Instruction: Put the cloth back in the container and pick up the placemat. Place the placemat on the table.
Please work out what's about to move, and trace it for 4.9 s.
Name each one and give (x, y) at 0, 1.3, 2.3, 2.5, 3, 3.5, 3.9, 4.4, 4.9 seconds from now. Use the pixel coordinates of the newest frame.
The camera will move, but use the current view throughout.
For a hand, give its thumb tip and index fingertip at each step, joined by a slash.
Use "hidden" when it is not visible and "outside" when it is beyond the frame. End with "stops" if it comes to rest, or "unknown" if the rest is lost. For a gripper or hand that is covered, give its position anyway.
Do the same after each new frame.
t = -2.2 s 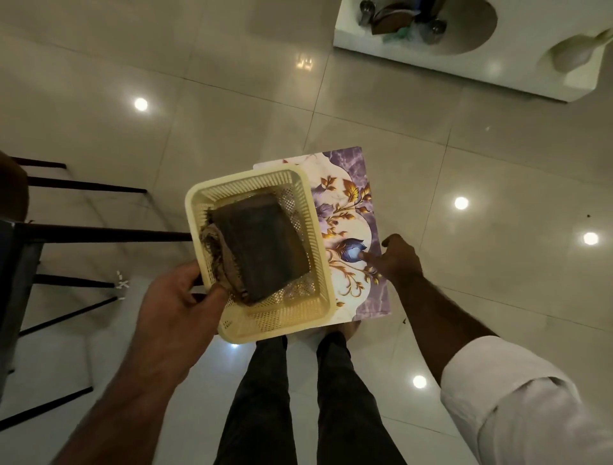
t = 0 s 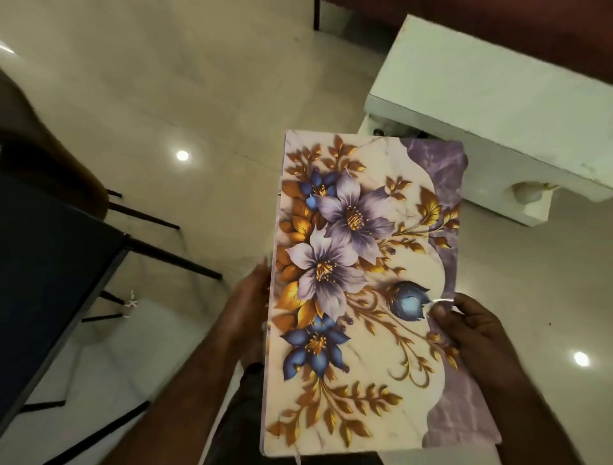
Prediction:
purple floral placemat: (369, 290) outside outside outside outside outside outside outside outside
left hand: (270, 268)/(292, 272) outside outside outside outside outside outside outside outside
right hand: (438, 310)/(428, 301) outside outside outside outside outside outside outside outside

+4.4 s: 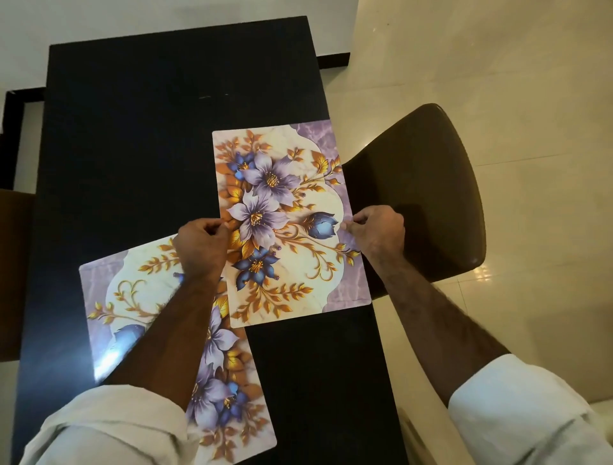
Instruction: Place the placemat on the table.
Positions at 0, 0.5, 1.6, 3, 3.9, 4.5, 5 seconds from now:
purple floral placemat: (174, 350) (174, 350) (174, 350) (168, 350) (62, 258) (128, 254) (132, 255)
left hand: (224, 221)/(218, 221) (223, 220)/(215, 220) (129, 332)/(112, 326) (86, 464)/(109, 427) outside (23, 285)/(22, 286) (33, 289)/(32, 291)
right hand: (344, 218)/(353, 221) (345, 216)/(354, 219) (281, 313)/(298, 304) (197, 408)/(222, 401) (97, 292)/(107, 274) (149, 260)/(150, 257) (157, 262)/(162, 264)

